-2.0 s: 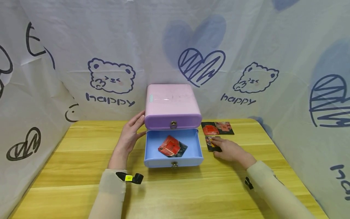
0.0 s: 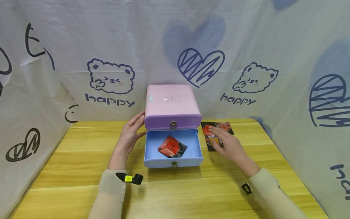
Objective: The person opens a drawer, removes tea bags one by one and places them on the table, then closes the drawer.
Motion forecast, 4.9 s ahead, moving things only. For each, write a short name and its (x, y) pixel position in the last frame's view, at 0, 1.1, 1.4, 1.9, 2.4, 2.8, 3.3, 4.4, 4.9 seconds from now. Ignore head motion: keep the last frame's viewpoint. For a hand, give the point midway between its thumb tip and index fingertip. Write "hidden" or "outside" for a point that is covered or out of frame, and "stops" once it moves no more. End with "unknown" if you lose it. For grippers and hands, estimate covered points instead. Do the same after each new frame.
right hand: (208, 134) (184, 144) (180, 146) (174, 148) (171, 150) (171, 150) (170, 149) (169, 144) (173, 144)

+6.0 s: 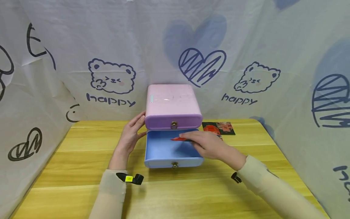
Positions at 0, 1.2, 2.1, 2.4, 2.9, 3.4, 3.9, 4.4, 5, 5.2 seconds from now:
red and black tea bag: (182, 139) (199, 135) (217, 133) (221, 134) (226, 136) (231, 139) (232, 143) stops
right hand: (184, 137) (200, 134) (216, 133) (221, 134) (227, 136) (230, 138) (231, 140) (228, 141) stops

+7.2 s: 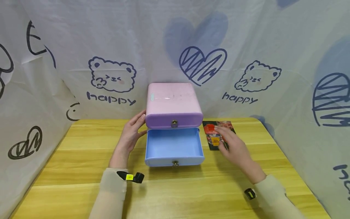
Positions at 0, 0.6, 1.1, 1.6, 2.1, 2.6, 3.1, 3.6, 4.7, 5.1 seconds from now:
right hand: (214, 134) (201, 142) (186, 156) (173, 167) (169, 170) (171, 167) (172, 168) (174, 166) (174, 159) (174, 155)

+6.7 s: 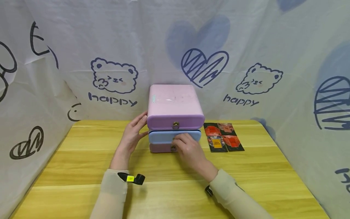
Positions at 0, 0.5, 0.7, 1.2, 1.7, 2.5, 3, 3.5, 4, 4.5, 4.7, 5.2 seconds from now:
right hand: (173, 141) (172, 139) (173, 139) (173, 140) (173, 143) (169, 151) (170, 151) (171, 150) (172, 149) (173, 150) (172, 152) (172, 157)

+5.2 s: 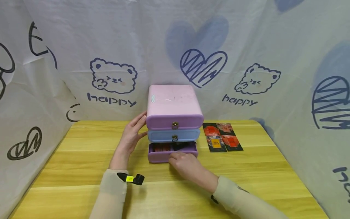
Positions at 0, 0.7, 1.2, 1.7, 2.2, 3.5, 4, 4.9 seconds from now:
purple drawer: (173, 153) (173, 155) (173, 155) (173, 156) (174, 160) (175, 163) stops
right hand: (171, 157) (172, 162) (172, 162) (171, 164) (172, 171) (174, 180) (175, 172) (180, 153)

